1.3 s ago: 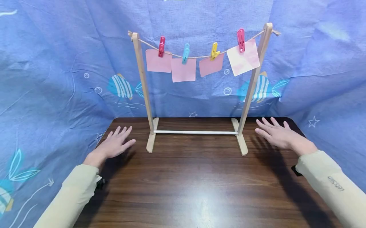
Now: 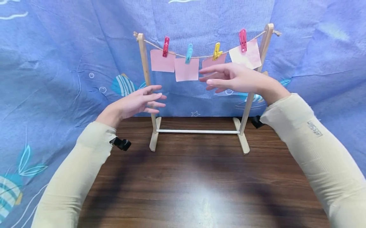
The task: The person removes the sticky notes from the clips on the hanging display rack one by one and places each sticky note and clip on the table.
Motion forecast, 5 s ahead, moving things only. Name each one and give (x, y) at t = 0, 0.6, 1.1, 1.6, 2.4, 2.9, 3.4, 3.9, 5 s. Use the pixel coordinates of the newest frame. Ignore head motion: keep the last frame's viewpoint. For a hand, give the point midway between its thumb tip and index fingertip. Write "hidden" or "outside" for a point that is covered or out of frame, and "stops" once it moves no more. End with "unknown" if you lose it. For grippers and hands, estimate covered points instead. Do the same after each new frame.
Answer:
pink sticky note: (162, 61) (162, 61) (162, 61) (162, 61) (161, 63) (159, 63) (156, 65) (156, 93) (168, 135)
red clothespin: (166, 47) (166, 47) (166, 47) (166, 47) (166, 48) (167, 51) (170, 35) (201, 60) (229, 131)
left hand: (161, 90) (167, 74) (165, 69) (162, 70) (161, 70) (158, 71) (155, 73) (151, 97) (163, 135)
right hand: (204, 77) (174, 46) (165, 40) (161, 39) (161, 40) (164, 42) (174, 26) (205, 53) (233, 132)

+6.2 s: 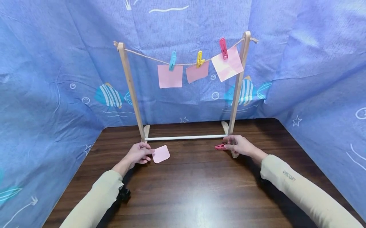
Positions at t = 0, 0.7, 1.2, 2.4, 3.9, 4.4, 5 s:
left hand: (151, 151) (151, 140) (154, 114) (160, 77) stops
right hand: (225, 144) (223, 135) (207, 112) (177, 60) (168, 54) (168, 58) (171, 50)

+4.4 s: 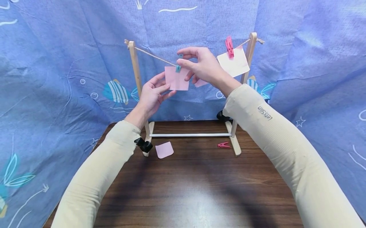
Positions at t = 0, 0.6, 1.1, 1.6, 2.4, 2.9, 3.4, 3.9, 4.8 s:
pink sticky note: (177, 79) (177, 76) (174, 77) (171, 114) (166, 152) (160, 169) (160, 170) (161, 173) (163, 174)
blue clothespin: (179, 66) (181, 60) (186, 53) (201, 82) (211, 133) (218, 148) (223, 158) stops
left hand: (169, 76) (169, 75) (167, 76) (164, 114) (160, 151) (159, 163) (159, 165) (160, 169) (160, 152)
right hand: (176, 56) (180, 49) (188, 44) (205, 81) (217, 134) (222, 149) (229, 157) (227, 160) (231, 146)

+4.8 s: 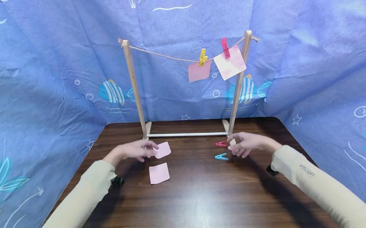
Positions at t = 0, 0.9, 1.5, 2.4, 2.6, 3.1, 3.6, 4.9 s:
pink sticky note: (200, 72) (200, 72) (200, 72) (199, 71) (199, 72) (199, 72) (199, 74) (189, 97)
yellow clothespin: (202, 57) (202, 57) (202, 57) (203, 57) (203, 56) (203, 57) (203, 57) (210, 73)
left hand: (157, 152) (173, 74) (186, 69) (194, 71) (194, 72) (196, 71) (196, 71) (183, 93)
right hand: (228, 146) (215, 57) (206, 51) (201, 54) (201, 54) (201, 52) (200, 53) (214, 72)

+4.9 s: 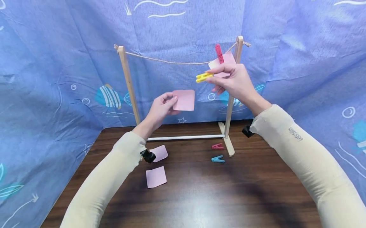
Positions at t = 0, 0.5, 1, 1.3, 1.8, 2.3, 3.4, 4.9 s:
pink sticky note: (184, 100) (178, 116) (180, 129) (182, 137) (181, 147) (183, 150) stops
yellow clothespin: (204, 77) (204, 104) (202, 121) (204, 131) (203, 142) (201, 147) stops
left hand: (178, 96) (173, 115) (174, 128) (175, 137) (175, 145) (175, 150) (175, 150) (207, 77)
right hand: (207, 75) (207, 103) (206, 121) (207, 132) (205, 143) (203, 149) (202, 149) (225, 46)

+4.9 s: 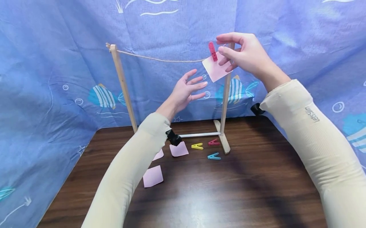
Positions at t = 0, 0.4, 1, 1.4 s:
left hand: (201, 75) (211, 70) stops
right hand: (218, 44) (213, 44) (210, 47) (210, 45)

